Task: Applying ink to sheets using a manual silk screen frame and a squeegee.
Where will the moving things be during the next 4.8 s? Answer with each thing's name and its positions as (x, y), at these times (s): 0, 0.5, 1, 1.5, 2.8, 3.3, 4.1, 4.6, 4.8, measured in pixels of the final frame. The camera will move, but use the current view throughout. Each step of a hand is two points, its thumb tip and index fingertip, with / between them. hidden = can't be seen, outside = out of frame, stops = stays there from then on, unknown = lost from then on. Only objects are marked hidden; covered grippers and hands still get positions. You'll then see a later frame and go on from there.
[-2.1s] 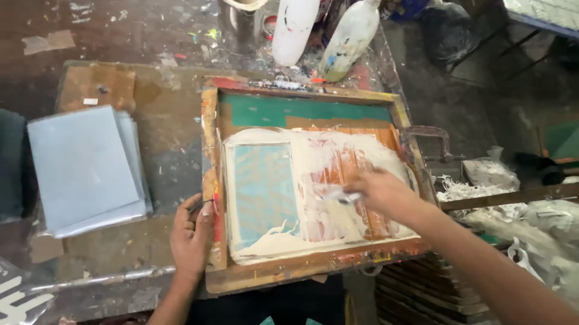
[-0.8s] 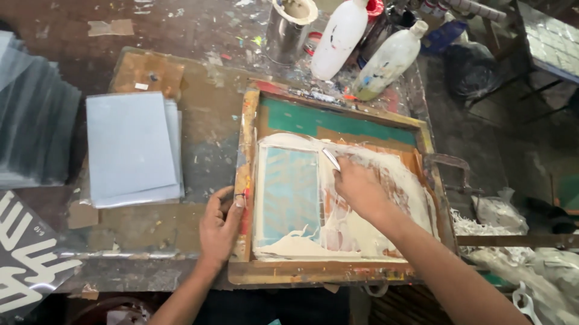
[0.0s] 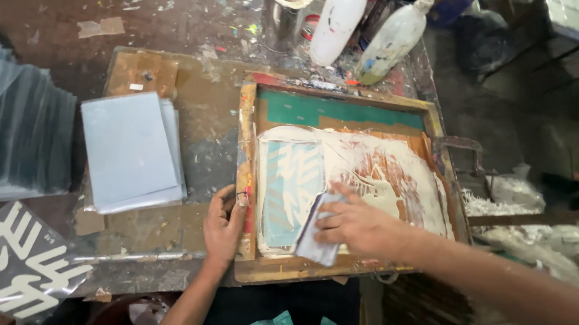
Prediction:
small flat squeegee: (320, 229) (403, 206) (427, 209) (404, 165) (383, 164) (384, 216) (401, 164) (377, 219) (413, 213)
right hand: (344, 238)/(316, 240) (420, 217)/(396, 208) (426, 219)/(433, 215) (402, 168)/(406, 174) (378, 155)/(379, 173) (405, 226)/(398, 212) (397, 175)/(404, 179) (393, 233)/(366, 218) (427, 229)/(403, 216)

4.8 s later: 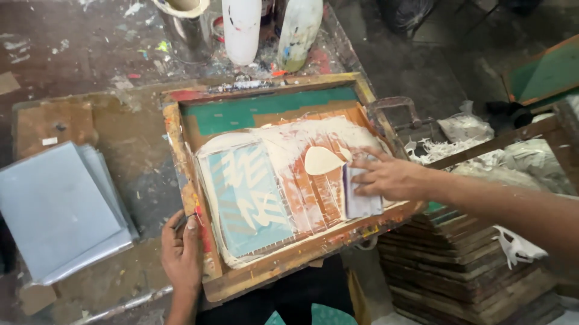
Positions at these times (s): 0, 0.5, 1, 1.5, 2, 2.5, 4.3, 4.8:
small flat squeegee: (361, 190) (352, 170) (341, 157) (329, 169) (317, 179) (328, 174) hidden hidden
wooden silk screen frame: (288, 177) (282, 179) (287, 175) (290, 175) (290, 177) (299, 172) hidden hidden
clear plastic sheet: hidden hidden hidden hidden hidden hidden (129, 219) (241, 155)
left hand: (191, 223)/(185, 211) (193, 221)/(187, 210) (192, 221)/(184, 209) (193, 222)/(186, 210) (193, 223)/(186, 212) (194, 223)/(185, 213) (158, 261)/(153, 228) (292, 212)/(275, 173)
right hand: (376, 201)/(353, 195) (364, 185)/(355, 170) (349, 169)/(355, 168) (332, 185)/(343, 186) (325, 199)/(327, 174) (347, 186)/(336, 170) unknown

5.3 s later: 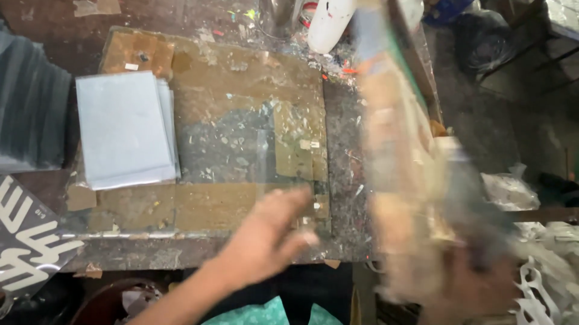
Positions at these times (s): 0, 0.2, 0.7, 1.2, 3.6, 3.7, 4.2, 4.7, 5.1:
small flat squeegee: hidden (336, 211) (286, 165) (279, 230) hidden hidden (416, 176) (372, 177) (315, 214)
wooden silk screen frame: (421, 162) (347, 158) (339, 166) (339, 166) (451, 159) (442, 160) (323, 169) (325, 167) (341, 166)
left hand: (310, 240)/(304, 197) (250, 198)/(248, 169) (271, 177)/(261, 150) (264, 259)/(260, 234) (328, 244)/(316, 197) (325, 259)/(315, 210) (224, 198)/(221, 182) (229, 198)/(215, 183) (242, 192)/(226, 175)
right hand: (413, 294)/(421, 272) (363, 236)/(352, 215) (311, 180)/(297, 164) (303, 248)/(286, 228) (521, 273)/(528, 272) (506, 260)/(513, 260) (419, 196)/(426, 186) (381, 196)/(384, 187) (346, 229)/(334, 208)

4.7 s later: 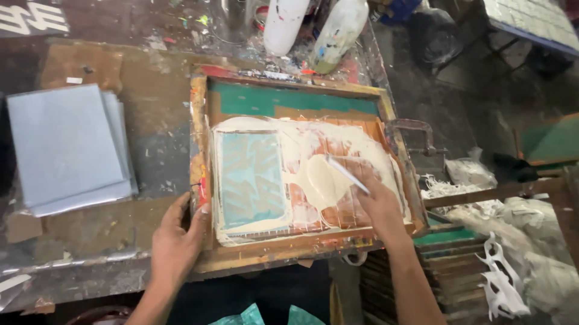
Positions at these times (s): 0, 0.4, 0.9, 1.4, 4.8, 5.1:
small flat squeegee: (348, 176) (295, 216) (253, 177) (262, 239) hidden (358, 176)
wooden silk screen frame: (301, 170) (316, 168) (307, 161) (307, 161) (370, 162) (297, 169)
left hand: (206, 207)/(191, 194) (220, 201)/(202, 184) (236, 203)/(239, 182) (208, 230)/(190, 208) (247, 162)/(221, 121) (204, 213)/(189, 198)
right hand: (358, 193)/(360, 185) (325, 228)/(312, 209) (276, 197)/(261, 178) (291, 255)/(275, 234) (379, 239)/(382, 220) (371, 190)/(372, 176)

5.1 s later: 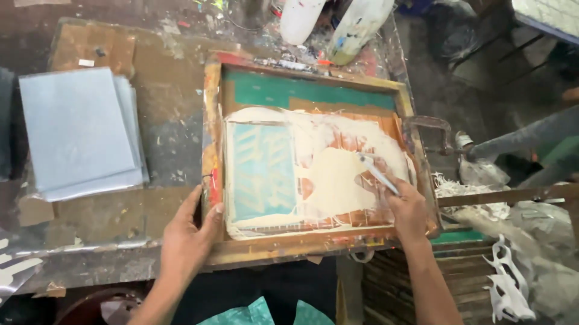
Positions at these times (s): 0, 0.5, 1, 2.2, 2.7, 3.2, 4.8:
small flat squeegee: (379, 174) (280, 168) (271, 216) hidden hidden (406, 203) (382, 200)
wooden silk screen frame: (314, 162) (331, 160) (331, 160) (378, 129) (359, 145) (341, 160) (324, 173)
metal ink can with stirrer: outside outside outside outside outside outside (299, 37)
clear plastic sheet: hidden hidden hidden hidden (244, 122) (107, 10) (107, 10)
left hand: (220, 206)/(204, 189) (253, 179)/(246, 156) (255, 244)/(256, 221) (326, 212)/(322, 202) (192, 148)/(187, 153) (239, 204)/(233, 179) (294, 77)/(340, 48)
right hand: (392, 190)/(394, 175) (304, 187)/(294, 171) (296, 229)/(279, 215) unknown

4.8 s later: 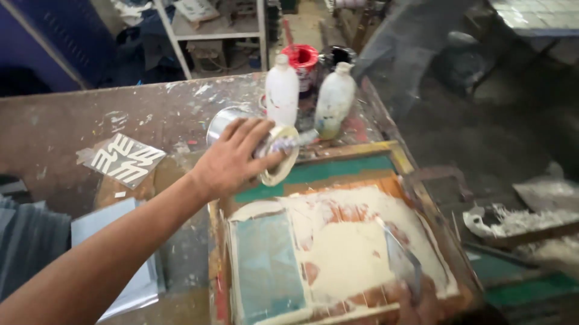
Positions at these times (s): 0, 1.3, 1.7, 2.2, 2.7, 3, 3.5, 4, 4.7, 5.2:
small flat squeegee: (401, 255) (401, 244) (394, 254) (385, 257) (402, 272) (381, 252) (388, 241) (365, 233) (320, 220) (352, 231)
wooden silk screen frame: (335, 248) (335, 248) (335, 248) (335, 248) (335, 248) (335, 248) (320, 245) stops
metal ink can with stirrer: (252, 144) (330, 167) (327, 171) (284, 128) (237, 87) (234, 98) stops
left hand: (260, 174)/(284, 145) (354, 221)/(409, 233) (342, 223)/(388, 180) (292, 121)/(234, 104) (253, 91)/(211, 65) (250, 123)/(213, 100) (239, 324)/(202, 296) (212, 292)/(209, 275) stops
right hand: (404, 284)/(409, 275) (403, 263)/(408, 243) (408, 283)/(409, 260) (396, 280)/(395, 261) (420, 299)/(418, 287) (394, 281)/(392, 255) (382, 248)/(388, 240) (361, 226)/(369, 235) (343, 231)/(324, 221) (379, 238)/(357, 229)

